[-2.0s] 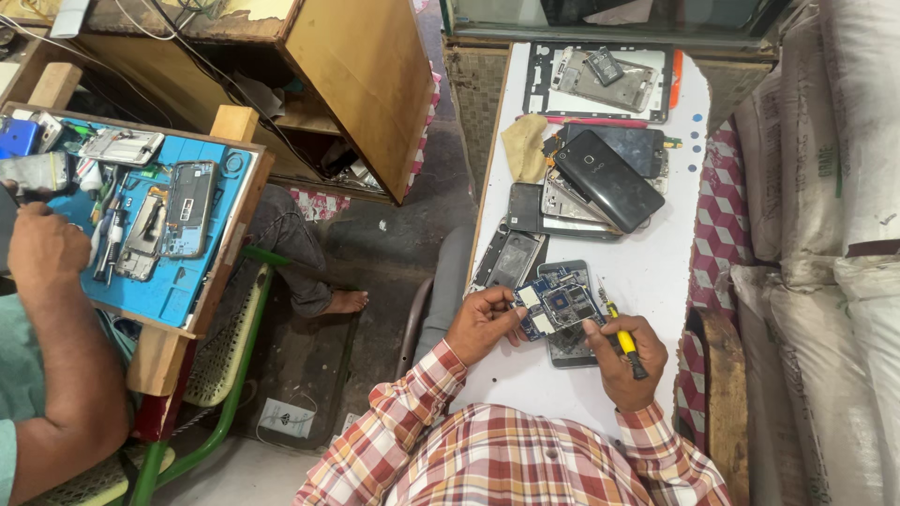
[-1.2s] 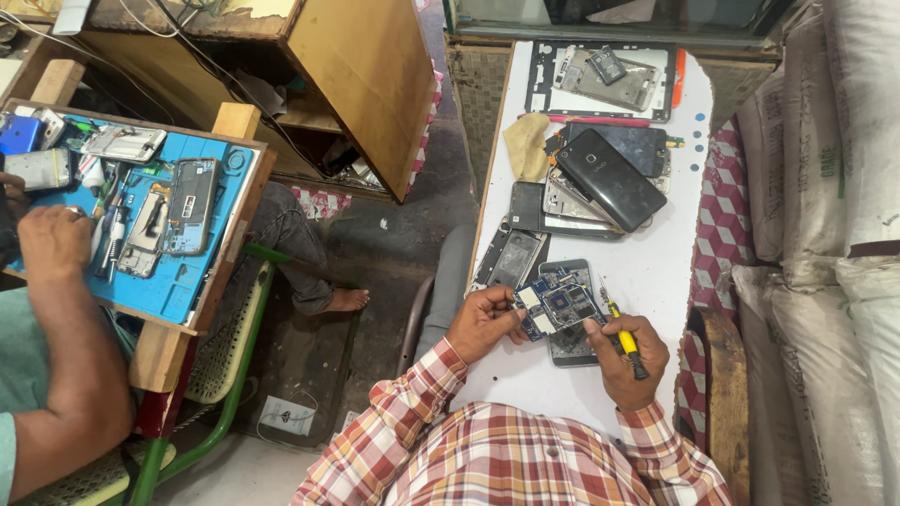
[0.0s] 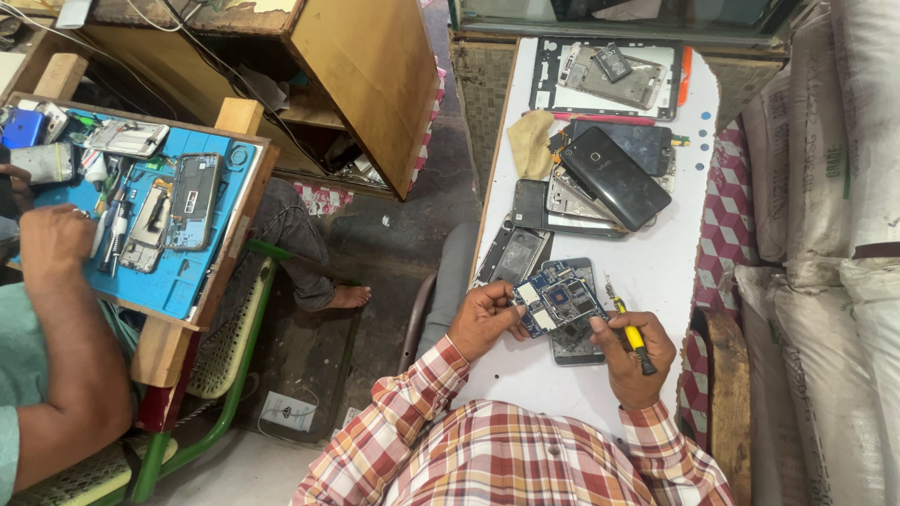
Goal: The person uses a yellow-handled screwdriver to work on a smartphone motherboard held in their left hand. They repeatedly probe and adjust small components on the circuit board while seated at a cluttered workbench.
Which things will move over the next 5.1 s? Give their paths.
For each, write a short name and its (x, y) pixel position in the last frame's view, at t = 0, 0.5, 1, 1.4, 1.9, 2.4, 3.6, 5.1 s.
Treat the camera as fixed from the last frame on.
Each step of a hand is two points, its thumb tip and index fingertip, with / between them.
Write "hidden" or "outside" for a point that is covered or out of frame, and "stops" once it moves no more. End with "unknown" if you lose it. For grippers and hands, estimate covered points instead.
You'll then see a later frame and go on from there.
blue smartphone motherboard: (555, 298) (550, 290) (549, 289) (546, 284) (547, 285) (559, 297) (565, 299) (543, 272)
left hand: (522, 308)/(526, 304) (519, 304)/(525, 299) (520, 303)/(524, 297) (517, 299)/(522, 293) (518, 300)/(522, 294) (527, 312)/(531, 305) (532, 314)/(537, 279) (522, 298)/(521, 284)
right hand: (597, 325)/(610, 324) (618, 321)/(620, 321) (616, 321)/(619, 322) (617, 320)/(620, 321) (615, 318)/(620, 317) (607, 316)/(618, 305) (605, 320)/(613, 308) (611, 318)/(617, 294)

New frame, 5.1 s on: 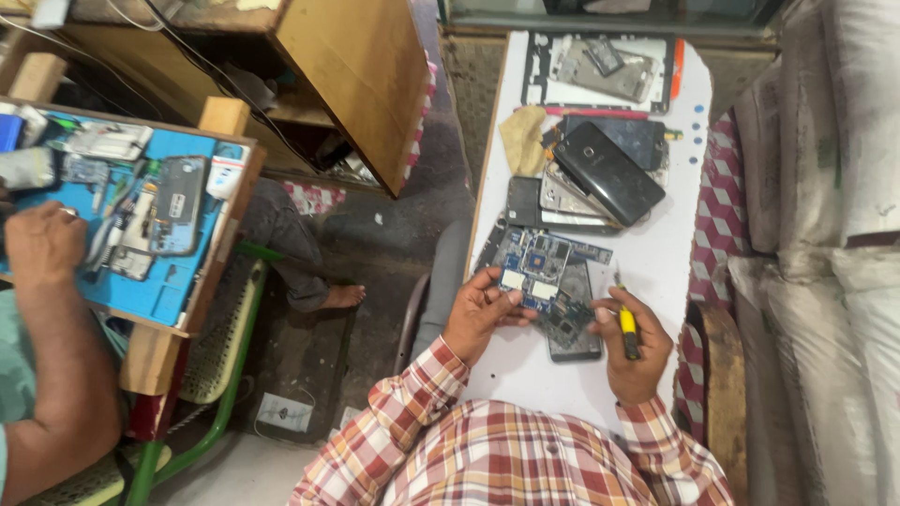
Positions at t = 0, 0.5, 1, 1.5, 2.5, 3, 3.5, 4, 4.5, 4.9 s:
blue smartphone motherboard: (536, 267) (553, 277) (534, 259) (547, 268) (544, 266) (546, 270) (546, 271) (547, 273) (545, 274) (551, 285)
yellow-handled screwdriver: (626, 320) (600, 322) (601, 337) (583, 336) (589, 342) (589, 341) (589, 342) (591, 342) (629, 331) (603, 327)
left hand: (514, 294)/(514, 279) (530, 302)/(533, 275) (519, 289)/(515, 259) (525, 297)/(524, 261) (528, 300)/(525, 272) (526, 299)/(526, 274) (528, 299)/(527, 275) (529, 300)/(529, 278) (527, 297)/(526, 270) (530, 308)/(532, 276)
right hand: (603, 313)/(609, 288) (576, 318)/(586, 292) (592, 329)/(591, 307) (568, 333)/(565, 311) (578, 339)/(573, 318) (575, 339)/(571, 318) (576, 339)/(571, 320) (577, 338)/(571, 320) (614, 325)/(606, 307) (578, 326)/(586, 301)

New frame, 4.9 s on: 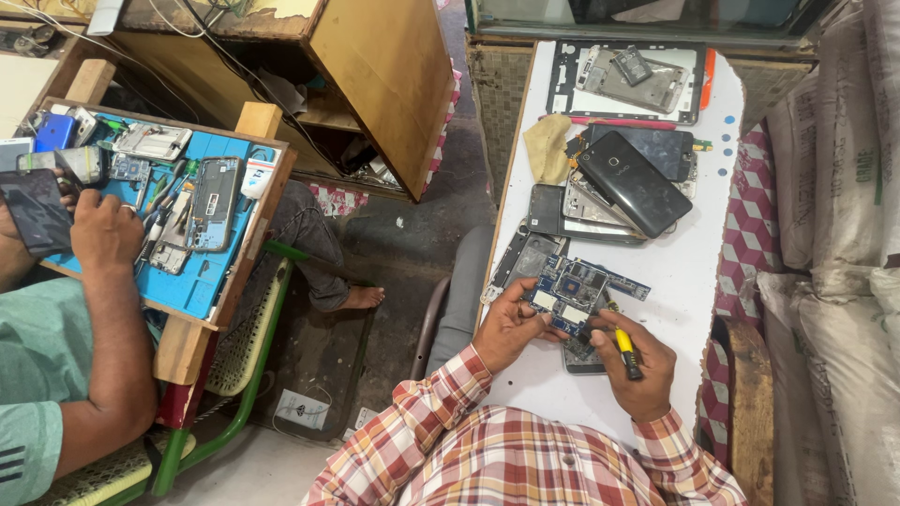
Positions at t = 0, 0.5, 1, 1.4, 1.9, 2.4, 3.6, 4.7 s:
right hand: (596, 336)/(605, 311) (590, 339)/(598, 313) (589, 338)/(596, 313) (588, 339)/(596, 314) (588, 340)/(598, 312) (586, 338)/(597, 313) (585, 335)/(596, 309) (577, 349)/(591, 317)

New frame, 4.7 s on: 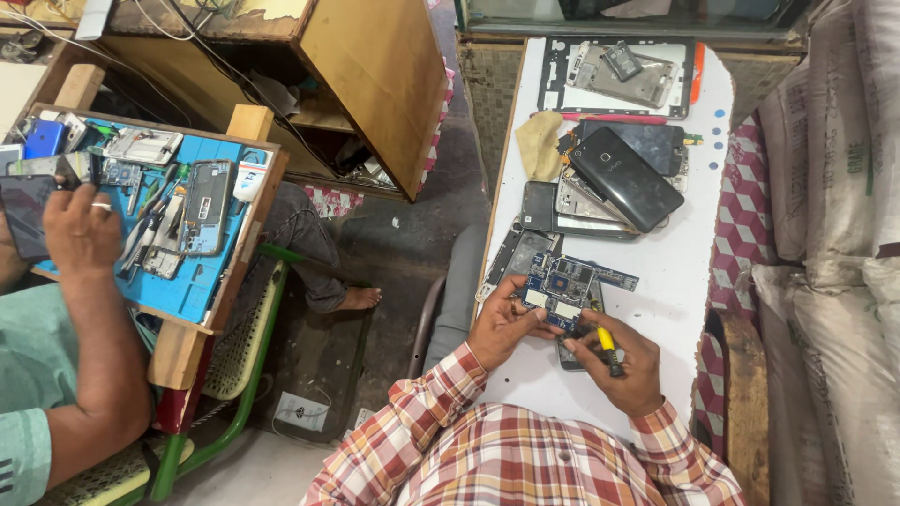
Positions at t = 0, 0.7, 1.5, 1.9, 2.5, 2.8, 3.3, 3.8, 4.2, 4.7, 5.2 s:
right hand: (573, 345)/(586, 313) (590, 336)/(595, 317) stops

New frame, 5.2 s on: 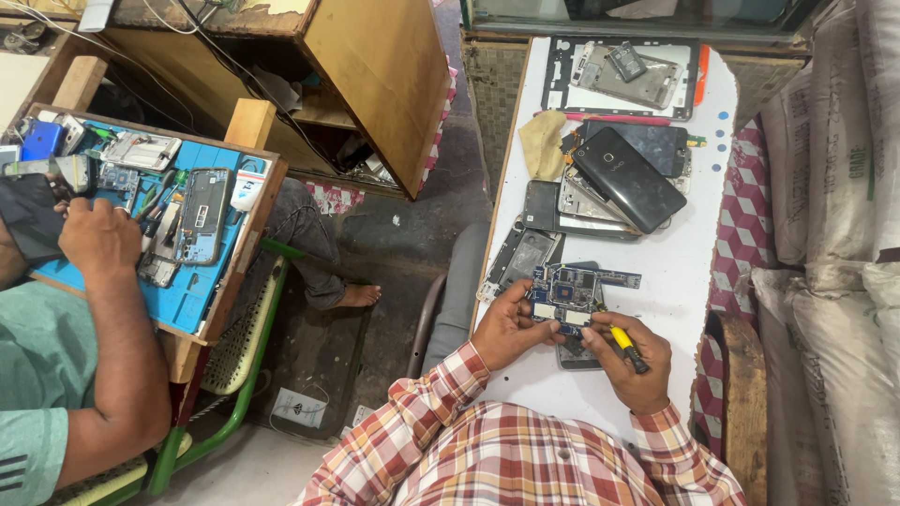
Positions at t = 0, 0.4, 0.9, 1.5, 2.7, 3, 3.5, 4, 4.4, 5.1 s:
blue smartphone motherboard: (562, 299) (563, 299) (562, 299) (562, 295) (559, 289) (550, 275) stops
yellow-handled screwdriver: (620, 336) (620, 337) (621, 337) (621, 336) (618, 335) (608, 352) (600, 348) (603, 347) (607, 342) (605, 351)
left hand: (553, 324)/(551, 290) (551, 323)/(553, 289) (550, 323)/(552, 288) (551, 323)/(554, 286) (550, 317)/(551, 283) (545, 305)/(541, 275) stops
right hand: (590, 336)/(595, 316) (590, 336)/(595, 316) (590, 335)/(595, 315) (590, 335)/(595, 315) (596, 331)/(597, 312) (601, 350)/(591, 324) (595, 341)/(588, 325) (599, 343)/(589, 327) (607, 335)/(592, 322) (588, 344)/(585, 330)

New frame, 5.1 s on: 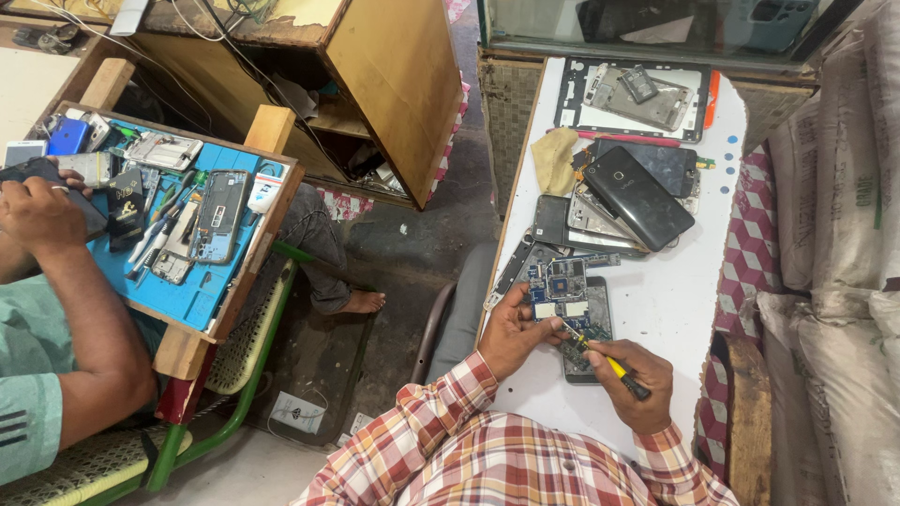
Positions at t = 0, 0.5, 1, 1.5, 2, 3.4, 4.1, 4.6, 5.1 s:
blue smartphone motherboard: (558, 291) (560, 291) (560, 294) (571, 307) (571, 306) (562, 299) (568, 304) stops
yellow-handled screwdriver: (612, 364) (614, 364) (622, 358) (630, 354) (618, 362) (627, 358) (618, 363) (613, 364) (620, 365)
right hand: (595, 357)/(592, 342) (597, 356)/(593, 343) (602, 349)/(603, 334) (610, 346)/(613, 325) (598, 354)/(597, 334) (608, 346)/(607, 329) (601, 352)/(600, 334) (594, 356)/(594, 338) (601, 353)/(599, 337)

